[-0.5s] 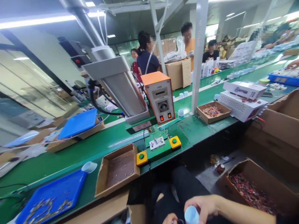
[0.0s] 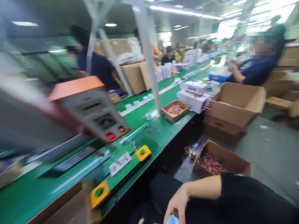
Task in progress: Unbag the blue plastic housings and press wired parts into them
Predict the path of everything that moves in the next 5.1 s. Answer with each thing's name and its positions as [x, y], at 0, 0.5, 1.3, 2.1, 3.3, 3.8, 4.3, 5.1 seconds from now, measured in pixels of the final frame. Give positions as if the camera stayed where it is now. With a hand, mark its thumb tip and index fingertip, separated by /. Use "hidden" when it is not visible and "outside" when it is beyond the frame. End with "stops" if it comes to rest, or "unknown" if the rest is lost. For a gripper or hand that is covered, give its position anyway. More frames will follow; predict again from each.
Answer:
light blue plastic housing: [173, 220] [174, 193] [155, 183] [151, 190] [149, 196] [154, 190] [150, 193] [150, 200]
small part with white wire: hidden [158, 211] [144, 207] [150, 204] [151, 206] hidden hidden [152, 201]
right hand: outside [177, 190]/[165, 204] [154, 192]/[147, 181] [149, 196]/[145, 180] [147, 198]/[145, 189] [152, 202]/[148, 189] unknown

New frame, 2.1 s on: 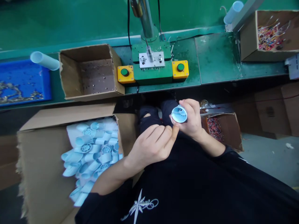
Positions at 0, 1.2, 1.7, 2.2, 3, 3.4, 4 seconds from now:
light blue plastic housing: [179, 115] [177, 118] [182, 115] [178, 114] [171, 119] stops
left hand: [170, 133]/[179, 128] [175, 129]/[178, 121] [175, 124]/[175, 118] [174, 124]/[173, 119] [170, 120]/[167, 119] [171, 125]/[169, 126] [173, 120]/[164, 106]
right hand: [172, 116]/[179, 103] [170, 117]/[174, 109] [171, 121]/[175, 111] unknown

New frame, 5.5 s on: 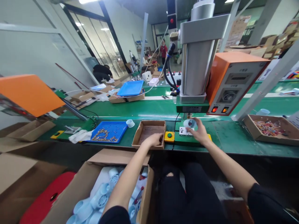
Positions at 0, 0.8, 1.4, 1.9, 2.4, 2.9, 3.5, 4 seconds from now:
light blue plastic housing: [190, 125] [189, 123] [186, 125] [185, 126] [185, 126] [189, 126] [189, 126] [218, 115]
left hand: [159, 143]/[162, 139] [159, 138]/[160, 139] [165, 135]/[167, 135] [169, 138]/[171, 139] [181, 127]/[180, 128] [190, 125]/[185, 125] [188, 123]/[187, 125] [172, 134]/[172, 137]
right hand: [188, 127]/[193, 119] [184, 125]/[189, 117] [183, 127]/[187, 119] [191, 133]/[193, 128] [201, 141]/[201, 140] [202, 141]/[202, 141] [205, 140]/[203, 141] [204, 138]/[203, 138]

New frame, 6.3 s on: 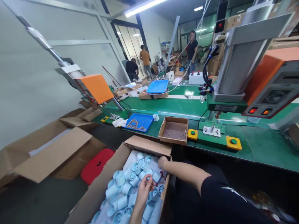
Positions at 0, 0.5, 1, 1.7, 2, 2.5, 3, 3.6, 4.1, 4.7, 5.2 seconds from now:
light blue plastic housing: hidden [182, 198] [214, 188] [214, 169] [215, 168] [214, 170] [214, 170] [213, 174] [213, 175] [205, 176] [204, 179]
small part with white wire: [148, 179] [170, 189] [195, 186] [204, 169] [206, 173] [204, 173] [203, 173] [209, 184] [211, 179] hidden hidden
left hand: [153, 177]/[152, 178] [171, 189]/[172, 191] [189, 189]/[194, 184] [201, 179]/[205, 171] [202, 181]/[206, 175] [198, 179]/[204, 174] [200, 181]/[204, 175] [211, 187]/[215, 183] [212, 181]/[215, 178] [202, 176]/[196, 179] [203, 177]/[198, 190]
right hand: [149, 172]/[149, 166] [188, 205]/[178, 192] [216, 180]/[204, 179] [209, 178]/[213, 162] [209, 178]/[214, 161] [210, 177]/[213, 162] [209, 175]/[217, 164] [208, 179]/[214, 170] [210, 178]/[210, 170] [212, 187]/[211, 168] [213, 184]/[209, 179]

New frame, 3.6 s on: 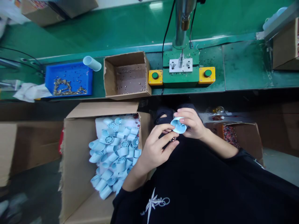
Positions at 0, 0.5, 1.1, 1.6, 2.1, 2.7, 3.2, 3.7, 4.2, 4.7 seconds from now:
light blue plastic housing: [178, 125] [179, 125] [171, 128] [169, 132] [169, 132] [179, 129] [186, 116] [187, 112] [190, 111] [195, 127]
small part with white wire: [173, 138] [176, 131] hidden hidden hidden hidden hidden hidden hidden hidden
left hand: [176, 140]/[179, 136] [178, 132]/[181, 128] [167, 129]/[164, 130] [168, 129]/[166, 137] [169, 134]/[166, 136] [180, 133]/[178, 135] [180, 122]/[181, 121] [180, 116]/[184, 117] [190, 114]/[187, 103] [191, 129]/[197, 118]
right hand: [175, 128]/[179, 124] [177, 127]/[175, 123] [177, 139]/[175, 123] [178, 137]/[173, 133] [179, 139]/[175, 136] [184, 123]/[187, 126] [188, 105]/[188, 106] [191, 104]/[191, 105] [200, 103]/[196, 105] [202, 106]/[202, 108]

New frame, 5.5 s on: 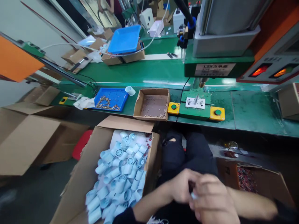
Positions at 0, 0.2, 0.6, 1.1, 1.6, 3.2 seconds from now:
light blue plastic housing: [194, 195] [205, 197] [195, 168] [194, 178] [206, 98] [192, 96]
left hand: [208, 210]/[196, 192] [206, 190]/[202, 182] [201, 174]/[202, 145] [198, 176]/[196, 151] [159, 111]/[160, 111] [173, 98]/[175, 98]

